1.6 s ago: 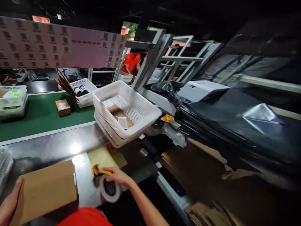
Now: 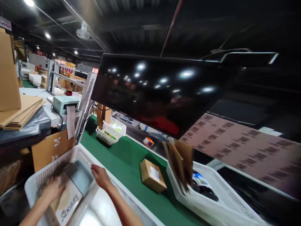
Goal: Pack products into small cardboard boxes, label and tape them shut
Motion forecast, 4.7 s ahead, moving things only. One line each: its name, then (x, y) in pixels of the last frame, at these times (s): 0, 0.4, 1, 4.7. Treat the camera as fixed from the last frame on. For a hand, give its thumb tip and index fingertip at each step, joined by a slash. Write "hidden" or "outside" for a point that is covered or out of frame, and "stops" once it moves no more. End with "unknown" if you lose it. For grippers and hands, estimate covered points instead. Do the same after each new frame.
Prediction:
light blue product box: (80, 176) (94, 205) outside outside
cream beauty product box: (67, 201) (60, 202) (56, 186) outside
left hand: (64, 184)/(60, 182) (62, 181)/(57, 180) (51, 187)/(43, 168) outside

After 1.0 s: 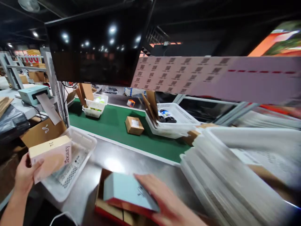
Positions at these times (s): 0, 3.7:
brown cardboard shipping box: (118, 206) (111, 209)
light blue product box: (129, 193) (110, 212)
cream beauty product box: (51, 158) (111, 201)
left hand: (45, 159)/(36, 152) (109, 219)/(107, 200)
right hand: (146, 205)/(131, 175) outside/(123, 222)

